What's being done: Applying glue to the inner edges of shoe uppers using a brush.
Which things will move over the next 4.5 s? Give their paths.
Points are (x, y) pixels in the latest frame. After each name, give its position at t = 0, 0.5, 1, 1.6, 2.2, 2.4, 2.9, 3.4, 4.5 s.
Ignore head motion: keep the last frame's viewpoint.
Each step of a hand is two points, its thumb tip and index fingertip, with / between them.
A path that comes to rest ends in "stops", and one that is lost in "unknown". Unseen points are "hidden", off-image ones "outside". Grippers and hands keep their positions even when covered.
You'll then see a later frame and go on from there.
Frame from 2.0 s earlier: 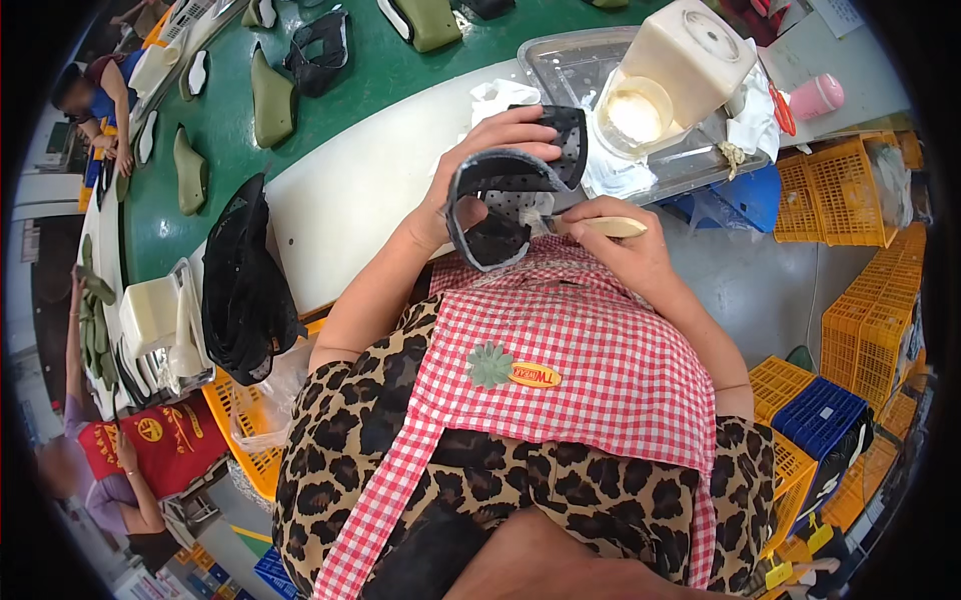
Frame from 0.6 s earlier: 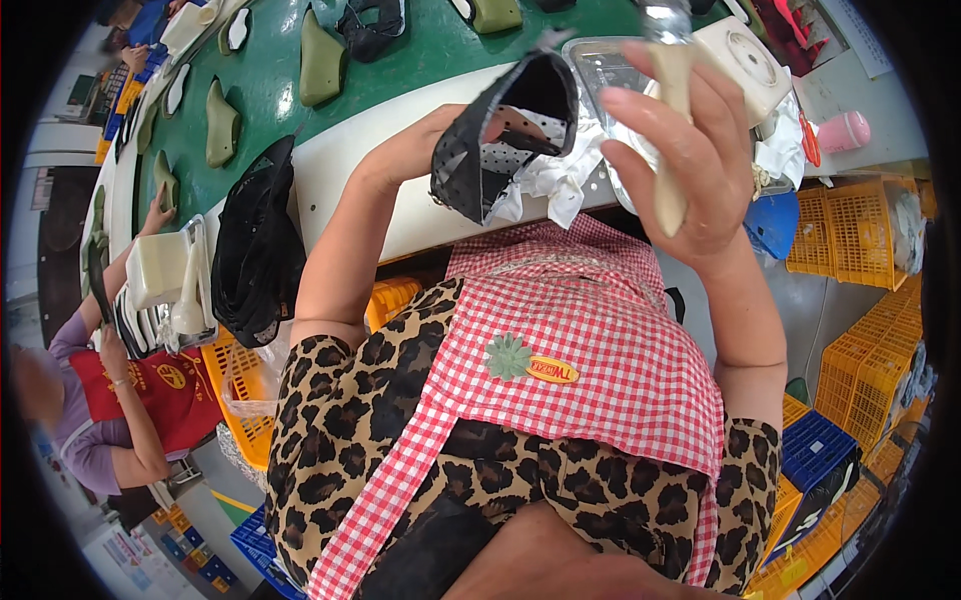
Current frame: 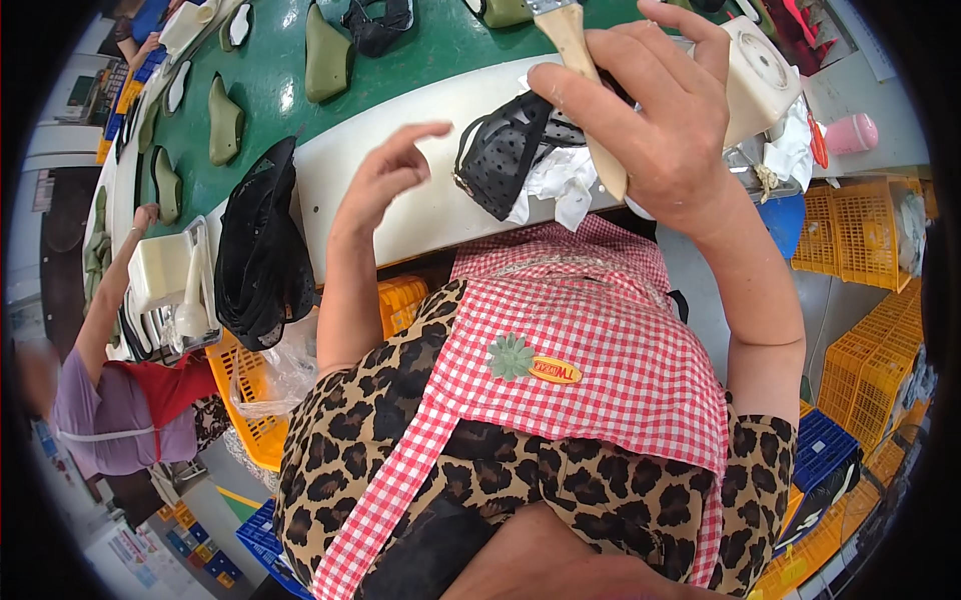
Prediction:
wooden-handled glue brush: (583, 82) (660, 202) (586, 184) (577, 162) (620, 171) (627, 179) (634, 173) (643, 130) (682, 189)
black dotted mesh shoe upper: (510, 150) (504, 87) (531, 95) (516, 75) (267, 57) (299, 69) stops
black dotted mesh shoe upper: hidden hidden hidden hidden hidden hidden (288, 221) (311, 173) (542, 247)
left hand: (424, 179)/(445, 127) (455, 166)/(468, 165) (472, 171)/(488, 170) (442, 146)/(459, 149) (236, 84)/(236, 82) (241, 103)/(242, 107) (270, 224)/(249, 219) (244, 177)/(235, 169) (587, 175)/(611, 165)
right hand: (570, 105)/(554, 74) (642, 235)/(639, 187) (561, 189)/(557, 178) (559, 169)/(552, 155) (602, 173)/(596, 160) (616, 185)/(609, 171) (617, 179)/(609, 161) (623, 153)/(615, 127) (655, 195)/(663, 171)

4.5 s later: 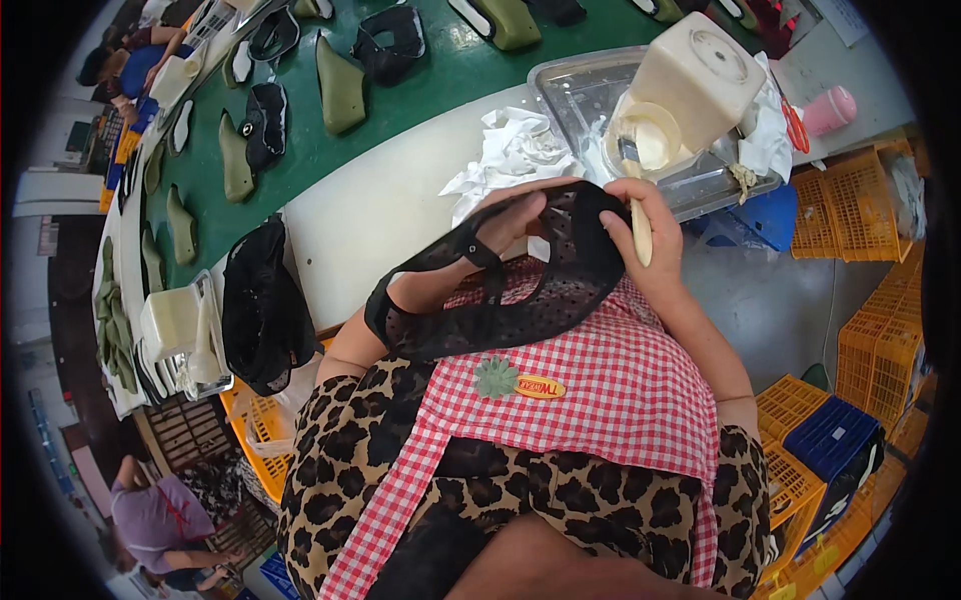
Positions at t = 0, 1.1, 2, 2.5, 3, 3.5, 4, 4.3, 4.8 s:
wooden-handled glue brush: (635, 202) (654, 181) (663, 203) (651, 190) (650, 184) (637, 221) (618, 217) (610, 188) (633, 134)
black dotted mesh shoe upper: (503, 277) (491, 202) (493, 219) (486, 215) (491, 227) (505, 209) (525, 175) (517, 167) (506, 166)
left hand: (539, 203)/(565, 188) (569, 180)/(575, 188) (526, 131)/(551, 126) (517, 130)/(544, 129) (520, 137)/(544, 131) (517, 108)/(532, 95) (504, 83)/(505, 47) (510, 106)/(540, 101) (524, 124)/(532, 102)
right hand: (610, 212)/(614, 187) (636, 181)/(637, 163) (655, 201)/(658, 188) (641, 191)/(643, 177) (638, 185)/(641, 167) (625, 221)/(625, 206) (596, 208)/(605, 194) (592, 175)/(597, 163) (611, 135)/(617, 109)

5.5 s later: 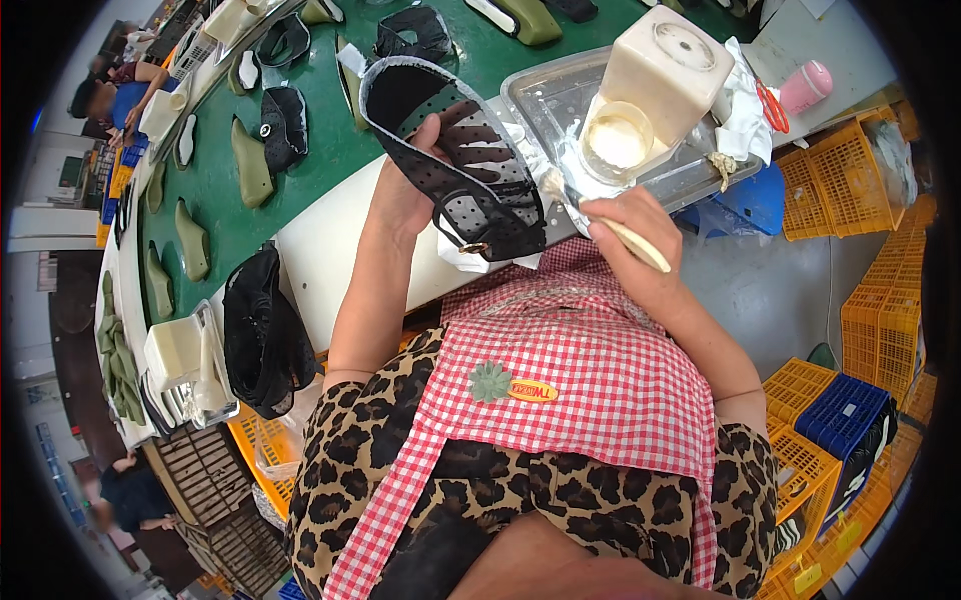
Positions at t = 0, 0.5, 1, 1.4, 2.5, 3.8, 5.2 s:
wooden-handled glue brush: (604, 222) (589, 226) (608, 207) (607, 219) (580, 236) (576, 263) (498, 185)
black dotted mesh shoe upper: (455, 162) (436, 166) (422, 184) (426, 172) (458, 193) (451, 239) (452, 219)
left hand: (433, 111)/(476, 108) (395, 117)/(462, 115) (396, 139)/(471, 161) (404, 128)/(475, 147) (422, 153)/(504, 160) (395, 219)/(483, 154) (465, 172)/(485, 171)
right hand: (591, 226)/(589, 208) (579, 227)/(573, 211) (604, 210)/(601, 196) (596, 219)/(594, 201) (568, 234)/(565, 221) (562, 270)/(554, 261) (502, 210)/(457, 234)

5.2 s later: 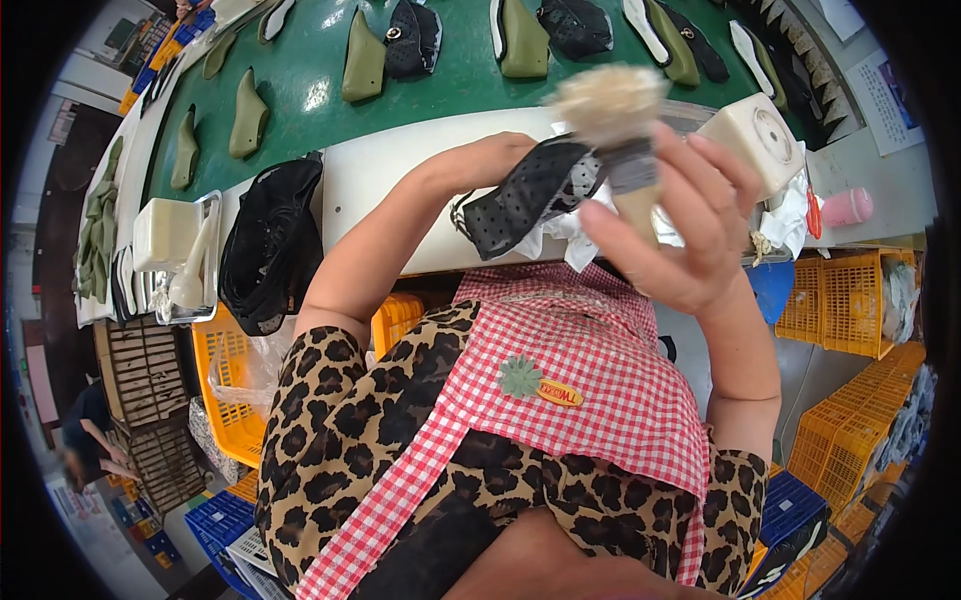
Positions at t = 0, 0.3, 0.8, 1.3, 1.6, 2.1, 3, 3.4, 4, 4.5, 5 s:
wooden-handled glue brush: (631, 180) (621, 141) (677, 107) (637, 165) (629, 183) (617, 190) (641, 119) (666, 182) (658, 211) (656, 221) (707, 215)
black dotted mesh shoe upper: (533, 195) (546, 190) (550, 184) (302, 58) stops
black dotted mesh shoe upper: hidden hidden hidden hidden hidden (264, 223) (442, 194) (505, 210) (518, 261) (496, 246) (520, 217)
left hand: (555, 159)/(568, 166) (509, 138)/(529, 115) (441, 166)/(454, 157) (243, 80)/(249, 79) (232, 128)/(231, 132) (237, 238)/(233, 216) (377, 144)/(396, 105) (419, 169)/(453, 154) (556, 284)/(590, 240) (571, 185)/(596, 200) (603, 211)/(612, 217)
right hand: (615, 203)/(588, 205) (618, 173)/(583, 157) (660, 133)/(637, 103) (629, 184)/(614, 159) (624, 199)/(609, 174) (610, 199)/(597, 175) (579, 146)/(607, 96) (634, 189)/(640, 155) (624, 228)/(635, 200) (616, 239)/(634, 215) (697, 208)/(702, 200)

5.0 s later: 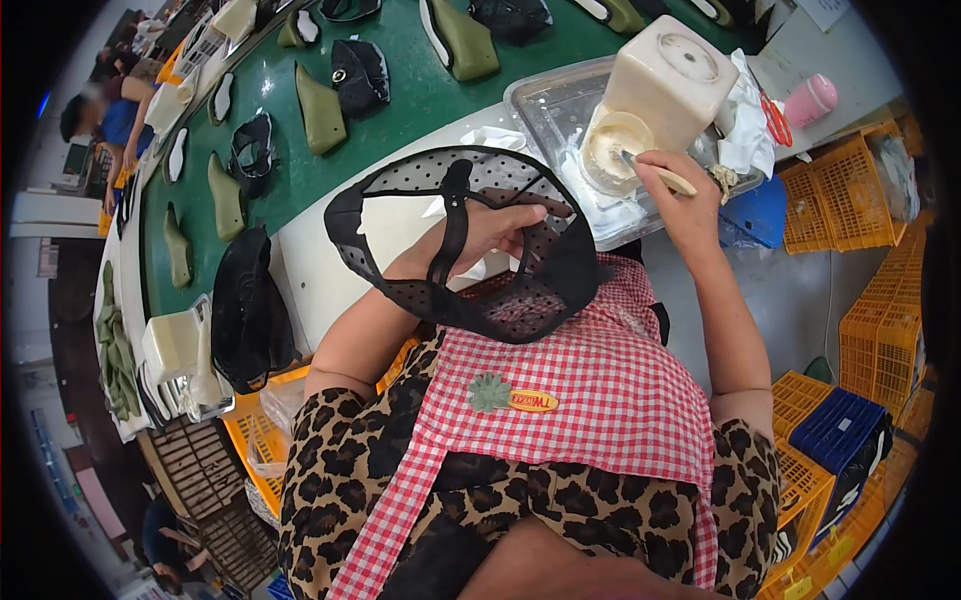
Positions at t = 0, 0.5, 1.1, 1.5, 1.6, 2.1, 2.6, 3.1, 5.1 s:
wooden-handled glue brush: (655, 171) (652, 183) (645, 196) (650, 190) (641, 186) (643, 198) (649, 216) (649, 229) (605, 174)
black dotted mesh shoe upper: (466, 243) (481, 211) (479, 210) (477, 205) (477, 210) (474, 206) (468, 221) (476, 222) (498, 186)
left hand: (541, 210)/(557, 209) (552, 211)/(555, 215) (557, 211)/(544, 214) (551, 205)/(544, 207) (552, 204)/(545, 204) (551, 184)/(545, 191) (537, 161)/(546, 154) (520, 144)/(533, 135) (508, 129)/(530, 127)
right hand: (641, 168)/(644, 158) (640, 182)/(639, 174) (628, 199)/(629, 186) (633, 193)/(634, 178) (626, 193)/(627, 178) (627, 198)/(628, 185) (633, 212)/(635, 200) (636, 223)/(640, 213) (574, 195)/(594, 155)

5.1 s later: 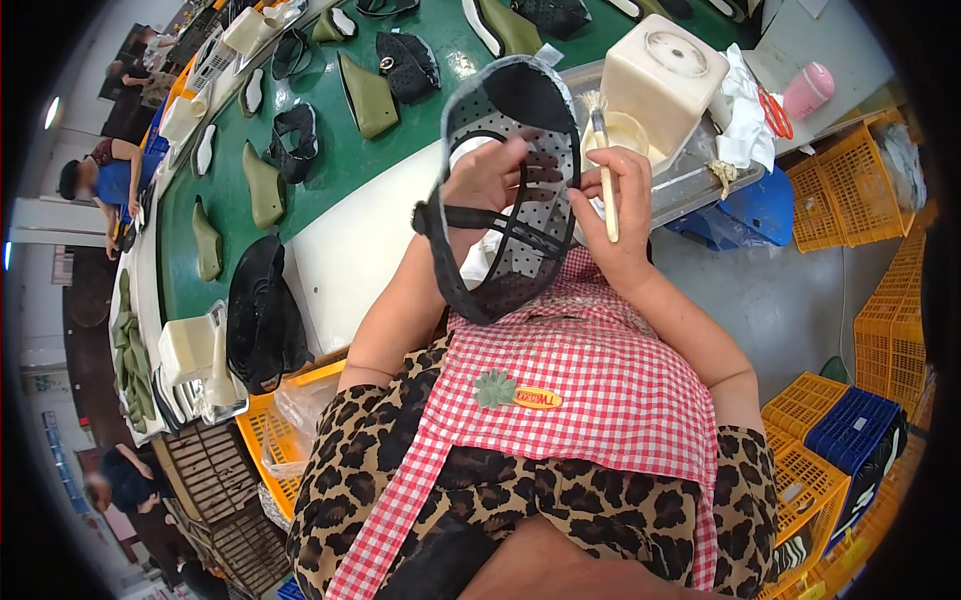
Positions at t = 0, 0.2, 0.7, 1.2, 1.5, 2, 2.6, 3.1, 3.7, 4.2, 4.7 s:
wooden-handled glue brush: (605, 172) (616, 172) (609, 148) (598, 229) (600, 191) (616, 246) (623, 225) (589, 244) (587, 261) (585, 254) (590, 270)
black dotted mesh shoe upper: (503, 187) (507, 185) (518, 200) (499, 189) (503, 193) (474, 182) (462, 179) (458, 175) (464, 187) (461, 244) (476, 249)
left hand: (510, 132)/(533, 130) (513, 153)/(524, 147) (522, 168)/(534, 155) (484, 146)/(508, 143) (482, 144)/(513, 142) (451, 136)/(488, 148) (427, 139)/(493, 155) (420, 137)/(494, 152) (423, 157)/(518, 158) (428, 192)/(523, 163) (475, 218)/(505, 154)
right hand: (577, 194)/(593, 153) (598, 180)/(602, 153) (593, 155)/(592, 134) (588, 230)/(585, 216) (580, 196)/(579, 177) (598, 244)/(596, 231) (604, 226)/(602, 210) (578, 245)/(576, 229) (576, 259)/(573, 247) (572, 253)/(568, 242) (578, 275)/(568, 264)

